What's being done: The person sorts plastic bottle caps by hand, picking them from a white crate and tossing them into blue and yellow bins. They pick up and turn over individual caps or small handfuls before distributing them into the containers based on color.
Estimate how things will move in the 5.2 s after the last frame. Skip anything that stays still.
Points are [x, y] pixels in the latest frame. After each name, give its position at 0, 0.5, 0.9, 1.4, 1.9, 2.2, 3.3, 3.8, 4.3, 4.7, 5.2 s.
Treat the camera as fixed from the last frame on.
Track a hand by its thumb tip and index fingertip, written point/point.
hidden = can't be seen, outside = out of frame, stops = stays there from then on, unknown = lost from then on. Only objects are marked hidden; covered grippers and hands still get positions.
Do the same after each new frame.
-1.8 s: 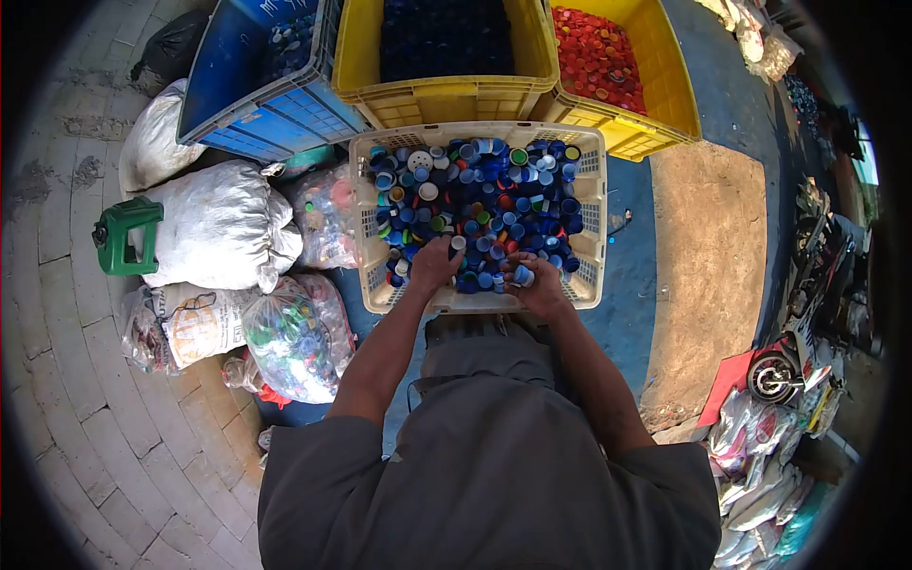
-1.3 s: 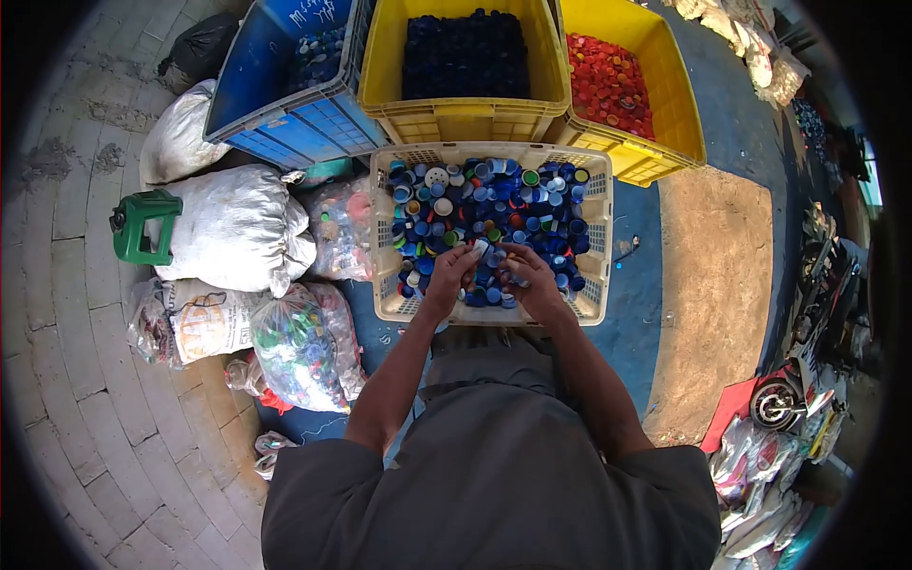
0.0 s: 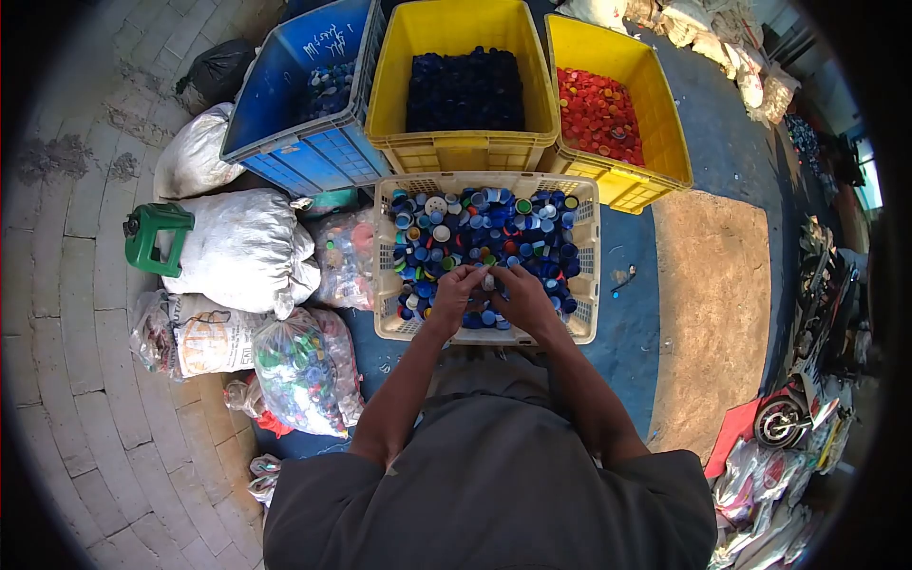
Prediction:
white bottle cap: [487, 281] [468, 284] [462, 284] [440, 269] [331, 152] hidden hidden hidden hidden hidden hidden
handful of light blue bottle caps: hidden hidden hidden [503, 269] [376, 133] hidden hidden hidden hidden hidden hidden
blue bottle cap with pale rim: hidden [496, 274] [478, 275] [456, 266] [346, 143] hidden hidden hidden hidden hidden hidden
handful of dark blue bottle caps: hidden hidden hidden hidden hidden hidden hidden [446, 224] [456, 226] [538, 285] [550, 315]
left hand: [482, 268]/[486, 275] [462, 264]/[477, 269] [460, 266]/[475, 263] [430, 256]/[448, 252] [296, 152]/[343, 143] [299, 182]/[335, 176] [408, 318]/[421, 317] [419, 287]/[430, 289] [426, 303]/[434, 306] [485, 250]/[481, 253] [510, 224]/[491, 225]
right hand: [496, 295]/[492, 267] [488, 288]/[496, 265] [492, 271]/[488, 265] [518, 251]/[493, 244] [392, 117]/[381, 130] [435, 135]/[437, 135] [454, 233]/[456, 212] [444, 233]/[452, 213] [449, 229]/[464, 215] [544, 276]/[540, 270] [556, 302]/[553, 299]

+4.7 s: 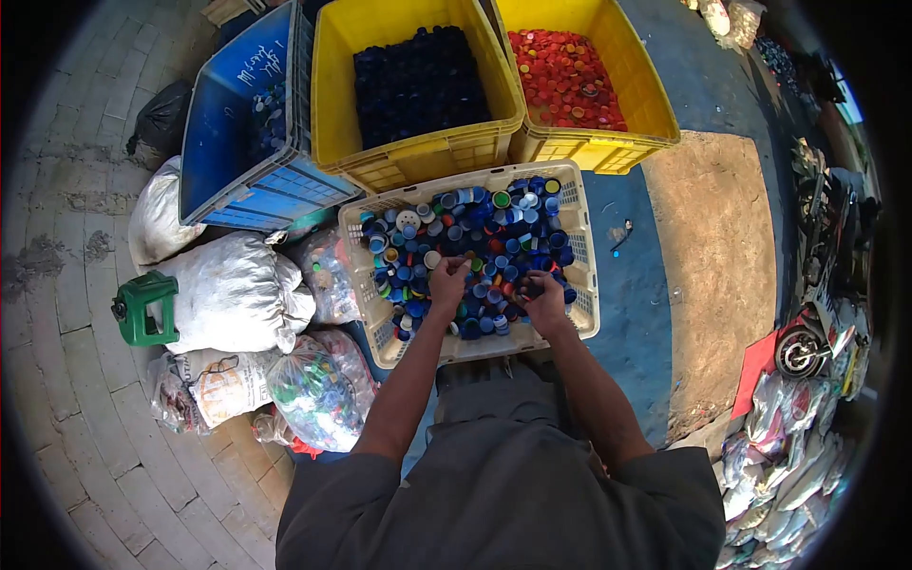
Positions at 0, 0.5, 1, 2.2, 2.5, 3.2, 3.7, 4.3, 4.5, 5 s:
handful of dark blue bottle caps: [530, 288] [548, 318] [539, 296] [511, 259] [540, 281] [557, 313] [556, 246] [521, 270] [500, 272] [458, 160]
handful of dark blue bottle caps: hidden [474, 223] [459, 248] [455, 302] [470, 262] [496, 235] [475, 284] [457, 286] [455, 278] [417, 153]
left hand: [468, 261]/[464, 263] [489, 225]/[470, 228] [476, 241]/[465, 243] [452, 286]/[457, 286] [487, 261]/[481, 254] [509, 239]/[492, 228] [477, 277]/[483, 264] [438, 276]/[459, 264] [428, 266]/[456, 255] [351, 157]/[414, 147]
right hand: [536, 277]/[531, 271] [553, 304]/[549, 301] [540, 274]/[535, 285] [499, 255]/[508, 253] [550, 284]/[537, 266] [572, 308]/[562, 297] [548, 259]/[569, 236] [528, 255]/[516, 245] [519, 261]/[500, 245] [502, 147]/[474, 141]

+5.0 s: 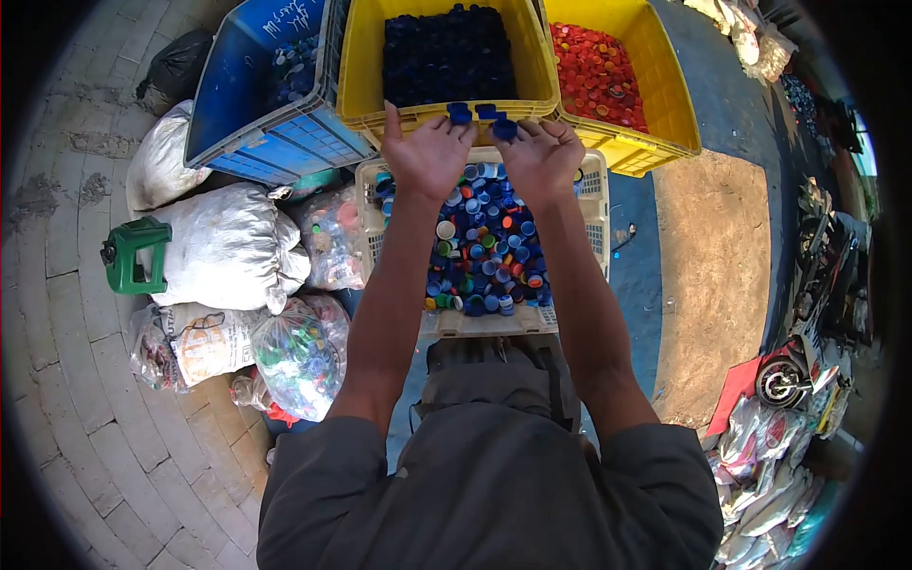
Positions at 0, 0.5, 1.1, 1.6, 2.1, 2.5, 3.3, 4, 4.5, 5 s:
handful of dark blue bottle caps: hidden hidden hidden [561, 229] [512, 252] [534, 266] [540, 300] [517, 279] [501, 266] [522, 276]
handful of dark blue bottle caps: hidden hidden hidden hidden hidden hidden [479, 251] [456, 260] [453, 266] [452, 270]
left hand: [391, 105]/[454, 109] [414, 240]/[420, 250] [441, 262]/[452, 267] [443, 277]/[452, 281] [446, 275]/[452, 278] [471, 272]/[465, 267] [483, 261]/[478, 243] [463, 267]/[451, 254] [460, 274]/[448, 257] [450, 263]/[448, 258]
right hand: [547, 122]/[519, 111] [550, 247]/[555, 238] [569, 244]/[577, 222] [558, 235]/[574, 218] [503, 258]/[512, 242] [521, 268]/[532, 255] [540, 279]/[541, 282] [499, 282]/[497, 261] [498, 268]/[504, 258] [492, 277]/[492, 266]

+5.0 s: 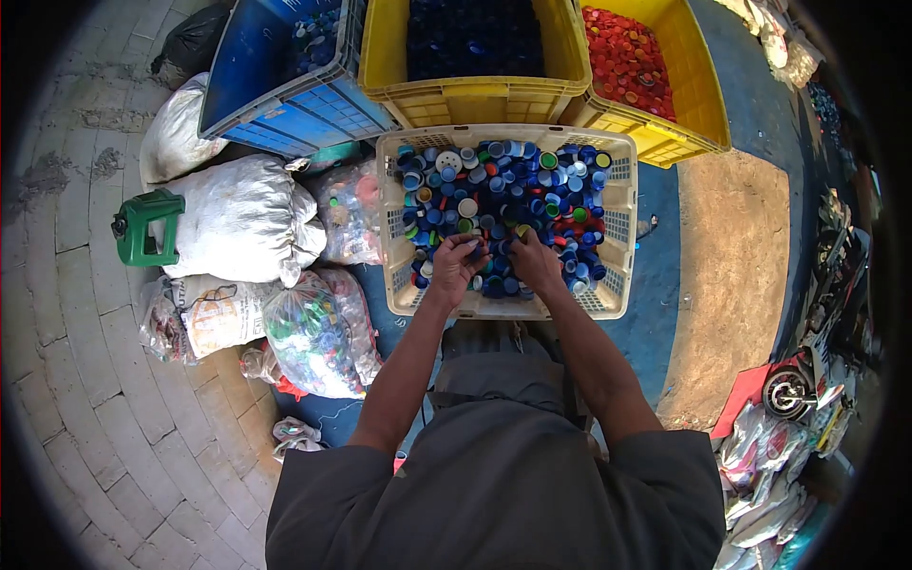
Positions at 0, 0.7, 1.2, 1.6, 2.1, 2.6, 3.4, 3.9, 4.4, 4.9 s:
handful of dark blue bottle caps: [545, 259] [578, 278] [571, 285] [546, 233] [552, 242] [559, 253] [557, 274] [538, 256] [512, 42] hidden
handful of dark blue bottle caps: [473, 249] [509, 216] [514, 211] [483, 244] [470, 278] [496, 227] [506, 212] [490, 234] [466, 15] hidden
left hand: [472, 241]/[470, 237] [524, 231]/[509, 211] [529, 219]/[515, 202] [490, 240]/[490, 224] [473, 252]/[476, 264] [504, 234]/[500, 214] [522, 220]/[518, 211] [480, 216]/[498, 210] [395, 85]/[452, 96] [437, 242]/[441, 256]
right hand: [513, 259]/[514, 247] [593, 267]/[577, 261] [577, 265]/[571, 266] [534, 233]/[546, 230] [520, 224]/[537, 217] [562, 233]/[553, 224] [569, 272]/[554, 252] [554, 242]/[539, 232] [588, 112]/[569, 92] [550, 250]/[551, 247]

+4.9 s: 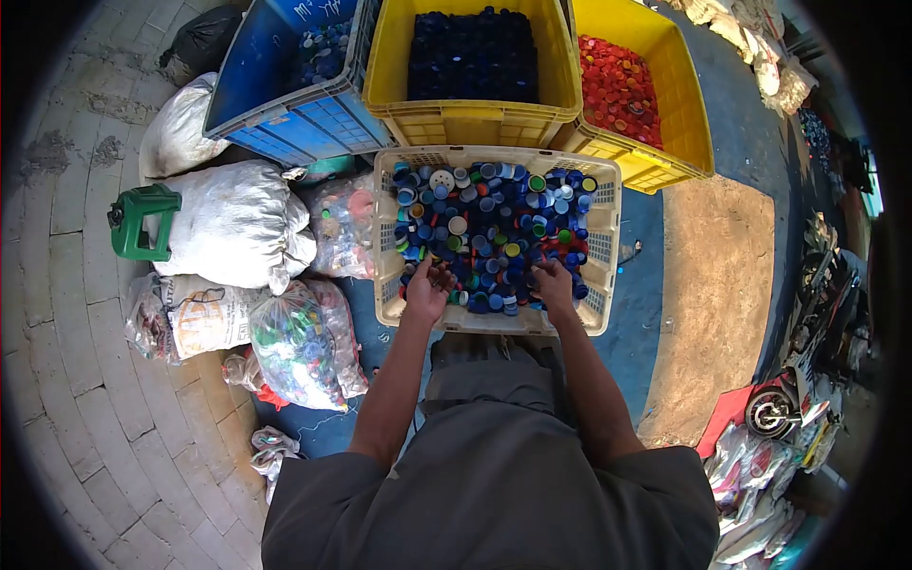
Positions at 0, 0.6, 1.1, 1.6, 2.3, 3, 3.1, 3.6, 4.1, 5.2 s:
handful of dark blue bottle caps: hidden hidden [543, 268] [564, 299] [549, 285] [517, 261] [522, 261] [568, 297] [577, 310] [552, 233]
handful of dark blue bottle caps: hidden hidden hidden [517, 269] [494, 261] [478, 280] [481, 277] [512, 256] [533, 252] [469, 294]
left hand: [427, 256]/[430, 270] [427, 278]/[436, 282] [480, 274]/[475, 273] [525, 280]/[506, 263] [510, 270]/[498, 253] [489, 288]/[480, 270] [493, 284]/[483, 266] [529, 265]/[520, 256] [540, 265]/[534, 242] [471, 271]/[472, 277]
right hand: [535, 268]/[536, 266] [525, 284]/[510, 268] [532, 276]/[547, 258] [559, 304]/[566, 290] [539, 291]/[544, 275] [511, 267]/[530, 254] [516, 266]/[534, 254] [580, 309]/[572, 283] [595, 316]/[582, 300] [543, 237]/[560, 238]

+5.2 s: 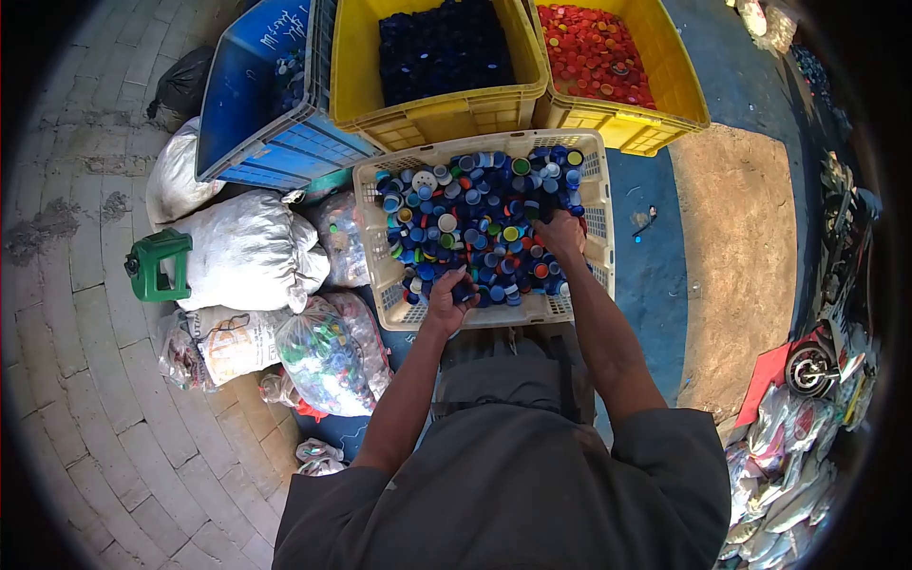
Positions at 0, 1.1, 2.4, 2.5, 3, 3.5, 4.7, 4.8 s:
handful of dark blue bottle caps: [543, 215] [497, 254] [487, 250] [485, 252] [471, 266] [459, 269] [472, 255] [470, 255]
handful of dark blue bottle caps: [462, 291] [480, 278] [473, 278] [471, 279] [459, 285] [451, 285] [448, 270] [449, 271]
left hand: [460, 268]/[463, 273] [478, 244]/[490, 252] [468, 244]/[483, 251] [464, 247]/[482, 253] [451, 255]/[480, 261] [438, 257]/[467, 261] [432, 230]/[459, 247] [431, 232]/[459, 248]
right hand: [533, 221]/[553, 218] [493, 261]/[502, 247] [482, 269]/[482, 235] [481, 273]/[479, 240] [471, 284]/[468, 254] [456, 283]/[448, 259] [457, 263]/[459, 235] [453, 263]/[454, 236]

